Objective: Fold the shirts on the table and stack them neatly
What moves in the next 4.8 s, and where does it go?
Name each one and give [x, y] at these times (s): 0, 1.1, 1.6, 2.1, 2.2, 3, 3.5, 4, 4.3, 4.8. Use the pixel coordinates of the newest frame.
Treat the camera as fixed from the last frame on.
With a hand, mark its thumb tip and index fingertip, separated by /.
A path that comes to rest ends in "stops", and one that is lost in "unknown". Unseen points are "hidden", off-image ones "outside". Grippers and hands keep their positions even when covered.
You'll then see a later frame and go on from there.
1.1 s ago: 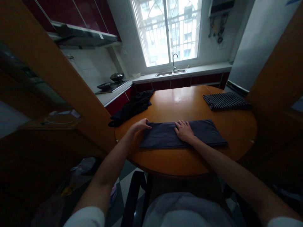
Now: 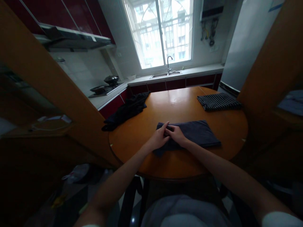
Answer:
gray-blue shirt: [187, 135] [185, 134] [183, 135] [182, 135] [182, 135] [180, 137] [189, 129] [192, 131] [192, 131] [200, 133]
left hand: [168, 137]/[168, 122] [164, 148]/[147, 132] [154, 146]/[142, 131] [144, 145]/[133, 136] [152, 144]/[134, 134] [162, 134]/[156, 123] [207, 137]/[212, 134] [213, 137]/[216, 135] [215, 142]/[217, 142] [200, 128]/[200, 127]
right hand: [164, 130]/[164, 130] [158, 126]/[157, 124] [154, 128]/[154, 124] [155, 129]/[154, 124] [154, 129]/[154, 124] [165, 115]/[167, 114] [201, 119]/[201, 119] [204, 120]/[205, 119] [205, 122]/[205, 121] [205, 121]/[203, 121]

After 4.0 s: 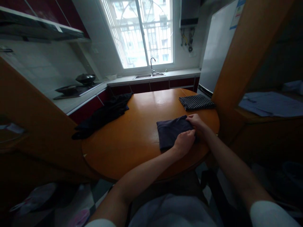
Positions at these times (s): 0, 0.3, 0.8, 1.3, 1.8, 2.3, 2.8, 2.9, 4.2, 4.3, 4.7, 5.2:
gray-blue shirt: [174, 131] [175, 131] [182, 133] [175, 135] stops
left hand: [193, 136]/[195, 134] [194, 139]/[196, 140] [181, 128]/[182, 127] [173, 127]/[174, 123] [166, 127]/[167, 121] [166, 148]/[174, 138] [165, 147]/[170, 145] [166, 147]/[170, 146] [172, 130]/[173, 124] [170, 128]/[171, 123] [167, 125]/[168, 120] [168, 127]/[169, 122]
right hand: [185, 120]/[185, 119] [186, 121]/[186, 121] [186, 121]/[184, 121] [175, 122]/[176, 118] [175, 124]/[179, 119] [176, 125]/[178, 119] [176, 124]/[178, 119] [176, 125]/[178, 119] [177, 133]/[178, 125] [180, 133]/[181, 125] [181, 125]/[182, 120] [174, 140]/[178, 131]

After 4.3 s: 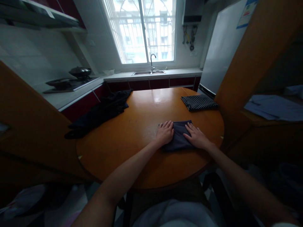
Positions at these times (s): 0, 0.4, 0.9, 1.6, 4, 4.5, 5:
gray-blue shirt: [179, 136] [180, 136] [179, 135] [181, 135] [203, 105] [221, 98] [206, 90]
left hand: [174, 129]/[174, 123] [171, 126]/[171, 121] [172, 127]/[172, 122] [167, 124]/[168, 122] [183, 112]/[179, 110] [202, 103]/[198, 100] [195, 93]/[191, 91]
right hand: [184, 134]/[185, 126] [185, 126]/[186, 120] [179, 142]/[182, 132] [187, 123]/[190, 119] unknown

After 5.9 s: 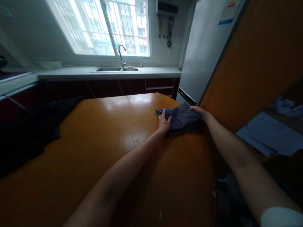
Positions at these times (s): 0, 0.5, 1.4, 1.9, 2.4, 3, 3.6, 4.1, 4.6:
gray-blue shirt: [182, 117] [180, 122] [177, 119] [179, 126] stops
black polo shirt: [31, 131] [31, 131] [31, 131] [31, 131] [31, 131] [31, 131] [31, 131] [42, 139] [34, 144]
left hand: [170, 117]/[164, 110] [177, 117]/[177, 111] [161, 117]/[160, 112] [130, 146]/[133, 139] [108, 186]/[114, 167] [108, 187]/[113, 170] [103, 186]/[109, 172] outside outside
right hand: [189, 111]/[185, 110] [175, 112]/[175, 107] [183, 122]/[184, 117] [155, 145]/[156, 135] [110, 179]/[115, 163] [112, 182]/[115, 167] [112, 183]/[115, 167] stops

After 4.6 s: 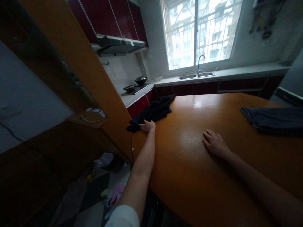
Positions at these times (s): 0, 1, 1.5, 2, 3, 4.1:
black polo shirt: [152, 113] [173, 112] [182, 117] [184, 121] [196, 133] [201, 131]
left hand: [151, 122]/[146, 120] [190, 130]/[191, 131] [203, 136]/[202, 139] [179, 124]/[177, 119] [194, 134]/[202, 130] [185, 125]/[191, 122]
right hand: [204, 140]/[203, 134] [204, 139]/[203, 133] [208, 130]/[205, 126] [205, 135]/[200, 133] [203, 132]/[202, 130] [225, 119]/[221, 119]

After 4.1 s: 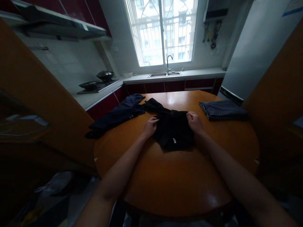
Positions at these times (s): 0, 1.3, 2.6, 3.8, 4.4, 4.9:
black polo shirt: [172, 127] [170, 132] [167, 130] [168, 150] [167, 156] [172, 153]
left hand: [156, 123]/[161, 120] [155, 121]/[156, 124] [134, 122]/[134, 119] [151, 133]/[149, 135] [157, 128]/[158, 118] [151, 124]/[156, 120]
right hand: [187, 113]/[184, 114] [188, 123]/[190, 123] [196, 117]/[195, 119] [193, 129]/[193, 129] [161, 120]/[161, 118] [195, 111]/[196, 110]

